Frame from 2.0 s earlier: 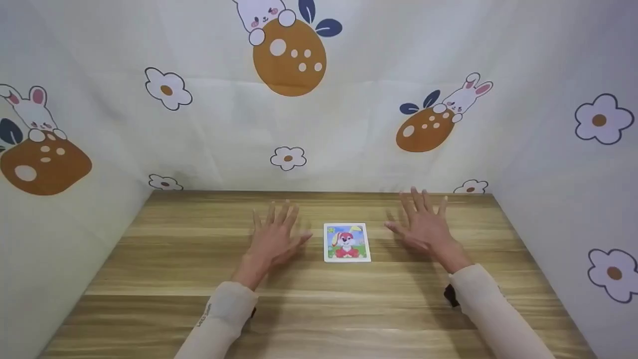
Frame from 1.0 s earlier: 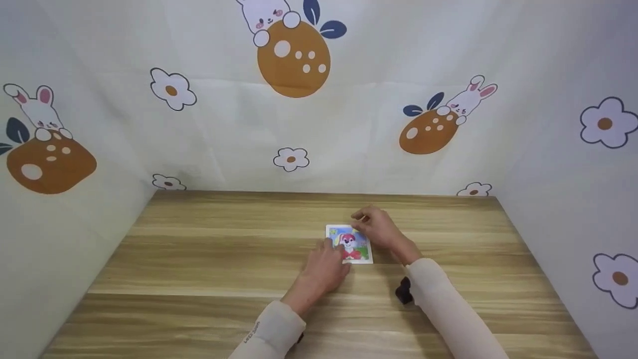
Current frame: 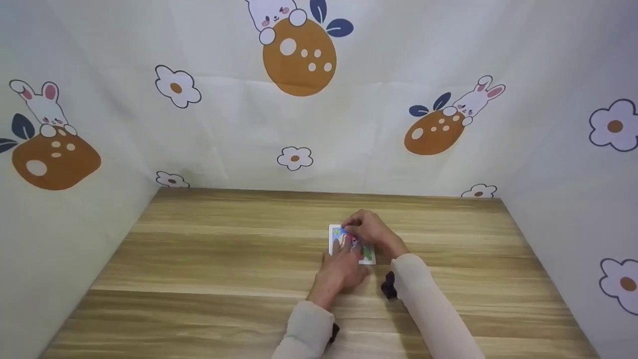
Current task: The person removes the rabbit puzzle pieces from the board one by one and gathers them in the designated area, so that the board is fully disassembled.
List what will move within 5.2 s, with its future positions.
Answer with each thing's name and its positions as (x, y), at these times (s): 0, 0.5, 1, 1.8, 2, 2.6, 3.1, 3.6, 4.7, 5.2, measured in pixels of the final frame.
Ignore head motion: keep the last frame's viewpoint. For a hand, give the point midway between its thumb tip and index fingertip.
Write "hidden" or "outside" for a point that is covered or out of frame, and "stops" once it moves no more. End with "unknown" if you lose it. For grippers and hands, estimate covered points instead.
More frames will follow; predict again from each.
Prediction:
blue and green corner puzzle piece: (337, 232) (337, 232) (337, 232) (337, 232) (337, 232) (336, 233) (336, 232) (336, 231) (373, 224) (385, 231)
right hand: (341, 232) (338, 232) (338, 230) (338, 230) (338, 229) (337, 231) (338, 228) (337, 229) (374, 220) (385, 228)

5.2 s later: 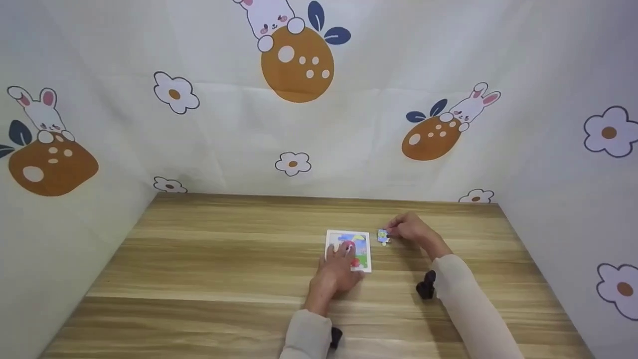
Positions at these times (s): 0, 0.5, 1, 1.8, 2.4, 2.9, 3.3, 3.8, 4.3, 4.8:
blue puzzle piece with red rabbit cap: (347, 238) (347, 238) (347, 238) (347, 239) (347, 238) (348, 237) (351, 235) (377, 225) (397, 236) (398, 240)
right hand: (383, 233) (382, 234) (365, 230) (343, 237) (345, 238) (343, 238) (347, 233) (372, 222) (394, 231) (394, 236)

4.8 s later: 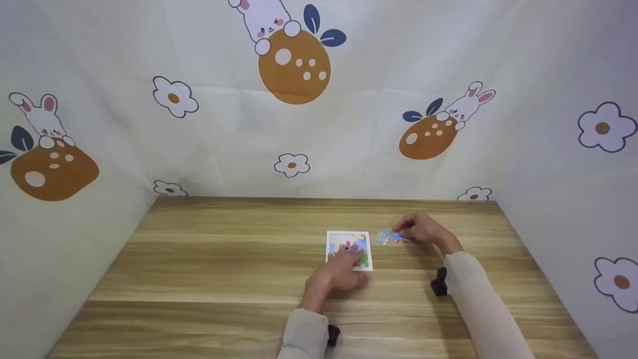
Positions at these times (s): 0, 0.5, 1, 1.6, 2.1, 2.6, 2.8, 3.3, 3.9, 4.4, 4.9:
blue and yellow corner puzzle piece: (361, 239) (361, 239) (361, 239) (360, 241) (360, 242) (359, 241) (361, 237) (381, 232) (413, 233) (417, 238) (416, 238)
right hand: (393, 235) (391, 234) (360, 235) (354, 244) (354, 245) (359, 239) (361, 235) (380, 228) (413, 229) (414, 235) (402, 223)

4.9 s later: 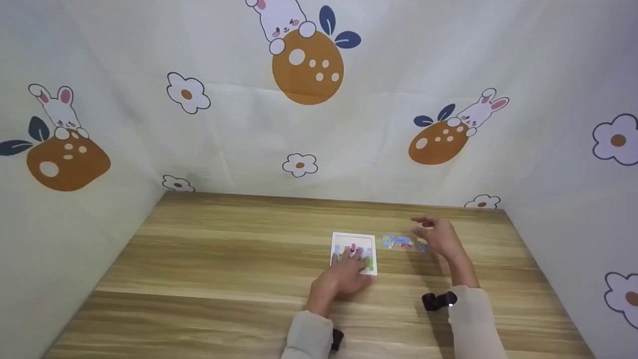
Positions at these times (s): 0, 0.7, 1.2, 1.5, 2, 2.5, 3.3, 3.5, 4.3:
blue puzzle piece with rabbit ear: (338, 249) (338, 249) (338, 249) (338, 249) (338, 249) (339, 248) (350, 231) (365, 233) (391, 257)
left hand: (366, 269) (359, 277) stops
right hand: (408, 227) (367, 232) (353, 244) (350, 244) (342, 247) (340, 248) (353, 230) (367, 232) (390, 256)

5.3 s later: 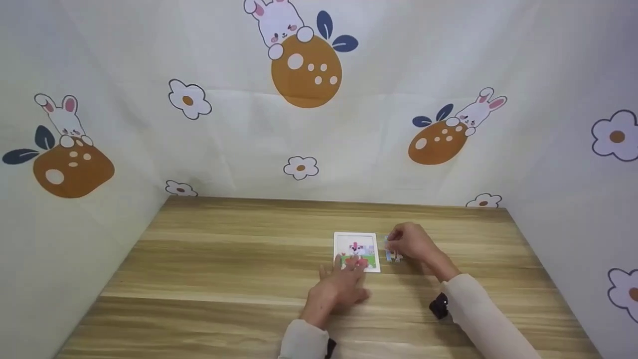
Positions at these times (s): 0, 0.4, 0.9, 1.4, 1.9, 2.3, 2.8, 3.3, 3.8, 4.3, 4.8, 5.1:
rabbit face puzzle piece: (356, 249) (356, 249) (356, 249) (356, 250) (355, 250) (355, 247) (387, 245) (410, 259) stops
right hand: (383, 247) (364, 241) (351, 248) (352, 246) (352, 244) (352, 240) (382, 237) (406, 251) (408, 263) (406, 259) (387, 250) (373, 250)

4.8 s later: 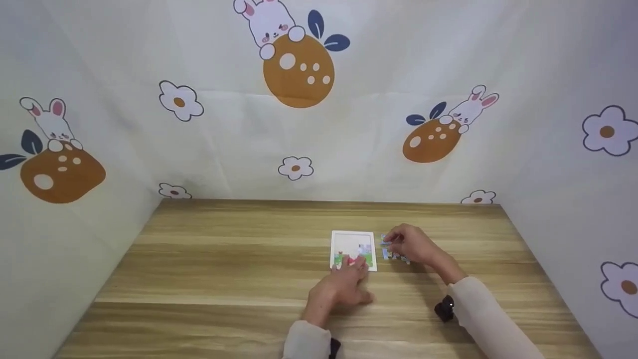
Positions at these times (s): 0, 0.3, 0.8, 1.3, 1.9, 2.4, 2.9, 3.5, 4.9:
pale blue and white puzzle piece: (365, 249) (365, 249) (364, 249) (362, 244) (386, 239) (413, 245) (424, 257) stops
right hand: (384, 249) (369, 249) (364, 251) (366, 244) (389, 239) (417, 245) (426, 255) (423, 257) (339, 248)

